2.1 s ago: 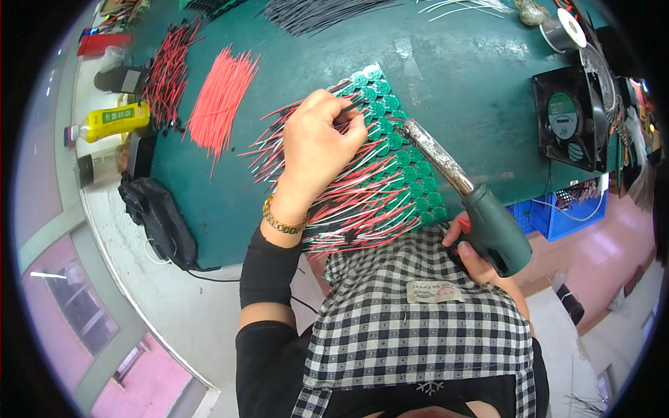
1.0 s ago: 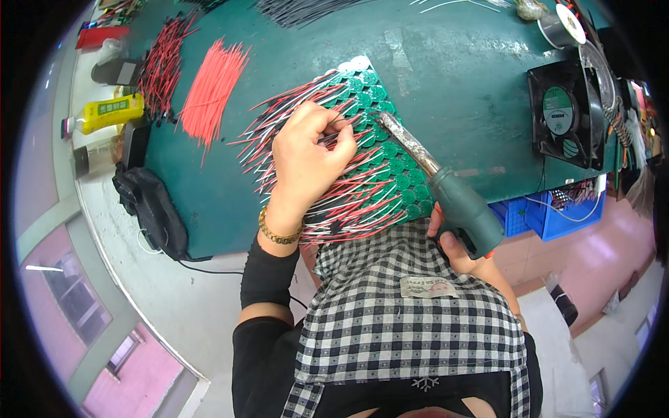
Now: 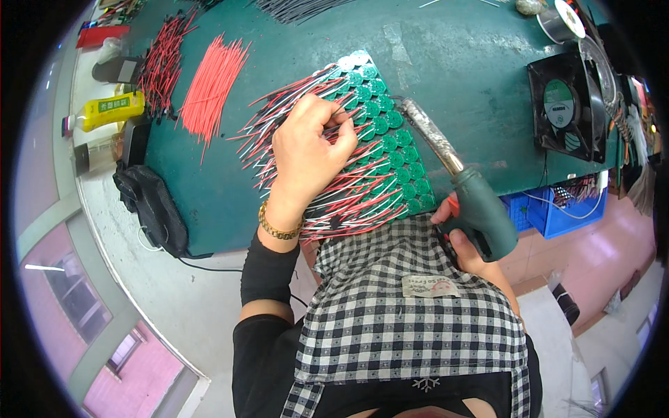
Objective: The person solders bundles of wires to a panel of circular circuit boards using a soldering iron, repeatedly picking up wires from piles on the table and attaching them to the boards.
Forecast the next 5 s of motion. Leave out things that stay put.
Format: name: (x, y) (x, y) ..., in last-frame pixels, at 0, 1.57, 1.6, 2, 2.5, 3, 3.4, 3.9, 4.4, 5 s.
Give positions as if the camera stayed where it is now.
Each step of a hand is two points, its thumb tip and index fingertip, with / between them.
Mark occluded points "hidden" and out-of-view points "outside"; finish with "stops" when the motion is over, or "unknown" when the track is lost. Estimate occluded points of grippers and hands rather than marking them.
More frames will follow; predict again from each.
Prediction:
green soldering gun: (468, 186) (466, 195) (466, 195) (459, 206) (451, 204) (456, 204) (462, 203) (460, 203) (465, 204) (459, 210)
bunch of black wires: (339, 114) (351, 126) (351, 125) (357, 146) (357, 144) (356, 144) (356, 144) (350, 145) (350, 155) (350, 166)
left hand: (344, 123)/(340, 122) (352, 127)/(350, 124) (352, 127)/(350, 124) (363, 145)/(359, 142) (358, 144)/(356, 142) (357, 142)/(355, 140) (357, 143)/(355, 139) (352, 143)/(350, 138) (358, 156)/(358, 146) (352, 161)/(351, 160)
right hand: (445, 234)/(443, 212) (447, 236)/(444, 225) (447, 237)/(444, 226) (446, 247)/(443, 230) (441, 247)/(439, 227) (443, 245)/(442, 227) (445, 239)/(442, 229) (445, 240)/(442, 228) (451, 239)/(449, 224) (446, 246)/(446, 224)

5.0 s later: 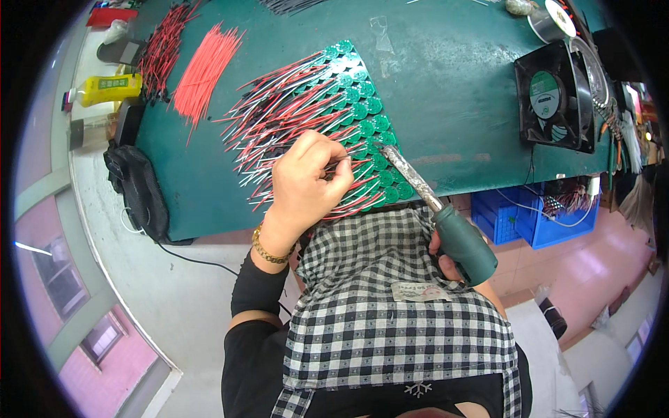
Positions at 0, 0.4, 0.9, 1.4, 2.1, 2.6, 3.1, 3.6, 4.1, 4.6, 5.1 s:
green soldering gun: (448, 219) (440, 217) (450, 215) (457, 217) (445, 219) (457, 221) (457, 219) (467, 224) (468, 221) (462, 236) (455, 234)
few black wires: hidden hidden hidden hidden hidden hidden hidden hidden (307, 137) (337, 203) (338, 203)
left hand: (341, 158)/(340, 156) (343, 158)/(342, 156) (340, 156)/(339, 155) (330, 147)/(335, 133) (350, 167)/(349, 165) (345, 164)/(346, 163) (342, 165)/(341, 166) outside (319, 129)/(318, 127) (337, 196)/(335, 198) (338, 197)/(334, 199)
right hand: (433, 256)/(434, 233) (429, 259)/(429, 234) (433, 254)/(429, 242) (438, 252)/(434, 239) (434, 261)/(433, 240) (435, 255)/(432, 243) (435, 253)/(435, 241) (446, 261)/(444, 246) (446, 253)/(444, 243) (445, 268)/(442, 256) (440, 270)/(438, 250)

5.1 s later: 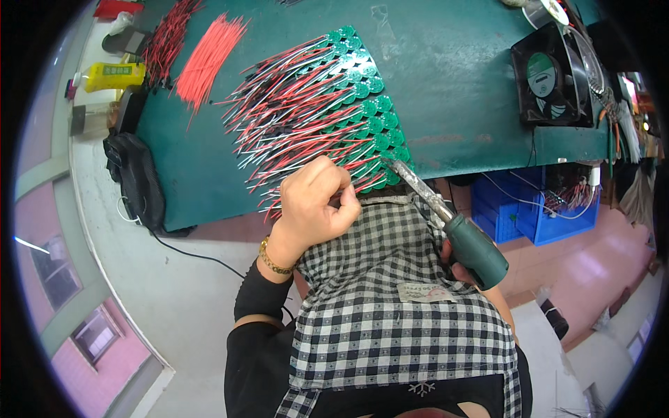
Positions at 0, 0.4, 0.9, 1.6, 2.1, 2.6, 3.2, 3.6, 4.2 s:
green soldering gun: (460, 229) (459, 227) (474, 228) (473, 236) (469, 237) (460, 237) (469, 237) (472, 239) (487, 231)
few black wires: (343, 193) (344, 192) (343, 194) (361, 182) (363, 185) stops
left hand: (343, 187)/(340, 188) (344, 184)/(341, 186) (342, 187)/(340, 187) (353, 183)/(356, 179) (361, 184)/(358, 182) stops
right hand: (445, 266)/(443, 246) (444, 264)/(440, 251) (450, 260)/(448, 247) (450, 268)/(450, 251) (447, 268)/(450, 247) (444, 274)/(447, 246) (449, 272)/(447, 255) (447, 276)/(449, 256) (462, 271)/(466, 223)

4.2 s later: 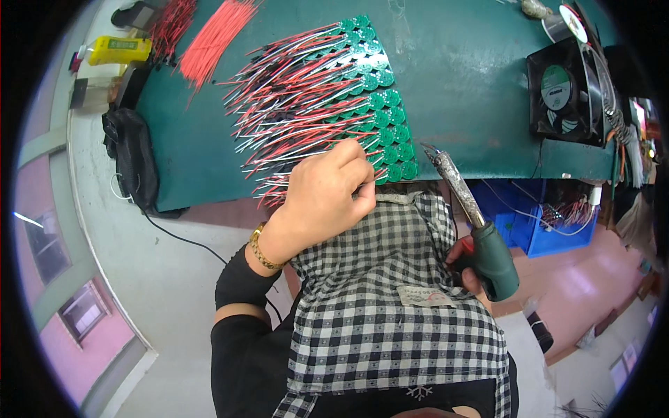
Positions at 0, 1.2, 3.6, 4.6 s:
green soldering gun: (486, 237) (481, 175) (539, 4) (601, 228)
left hand: (362, 182)/(363, 180) (438, 265)/(449, 211) (487, 51)/(479, 37) (475, 61)/(473, 55)
right hand: (459, 276)/(466, 227) (502, 241)/(480, 185) unknown

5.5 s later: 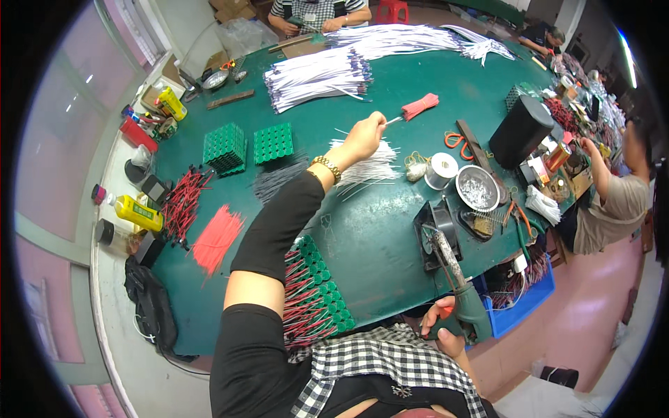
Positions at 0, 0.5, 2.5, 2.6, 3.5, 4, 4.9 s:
green soldering gun: (466, 296) (462, 295) (427, 332) (429, 335) (410, 366) (423, 355) (407, 350)
bunch of white wires: (389, 122) (348, 196) (328, 337) (329, 337) (330, 338) (329, 337) (322, 321)
left hand: (382, 130)/(381, 128) (360, 225)/(356, 223) (334, 337)/(335, 330) (334, 337)/(335, 331) (333, 333)/(334, 330) (333, 332)/(333, 329) (322, 320)/(324, 316)
right hand: (438, 332)/(439, 302) (441, 329)/(439, 297) (407, 358)/(409, 338) (408, 362)/(410, 345) (396, 391)/(394, 374) (410, 377)/(401, 367) (399, 373)/(389, 358)

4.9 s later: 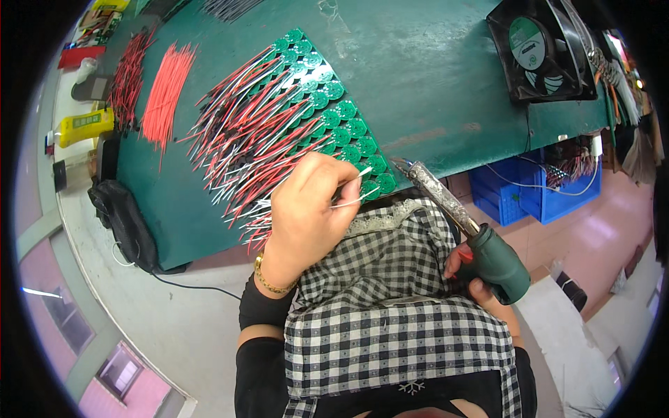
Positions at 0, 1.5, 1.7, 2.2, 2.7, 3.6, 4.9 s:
green soldering gun: (484, 240) (480, 236) (479, 234) (464, 227) (485, 221) (457, 215) (469, 181)
bunch of white wires: (348, 185) (349, 186) (346, 185) (341, 177) (348, 176) (338, 163) (333, 134)
left hand: (347, 182)/(351, 176) (351, 185)/(349, 182) (350, 180)/(349, 178) (347, 172)/(346, 170) (353, 168)/(352, 168) (338, 157)/(338, 154) (326, 134)/(327, 133)
right hand: (473, 282)/(453, 247) (462, 277)/(454, 262) (461, 275)/(453, 265) (452, 266)/(449, 244) (465, 280)/(457, 230) (446, 269)/(442, 238) (459, 246)/(447, 194)

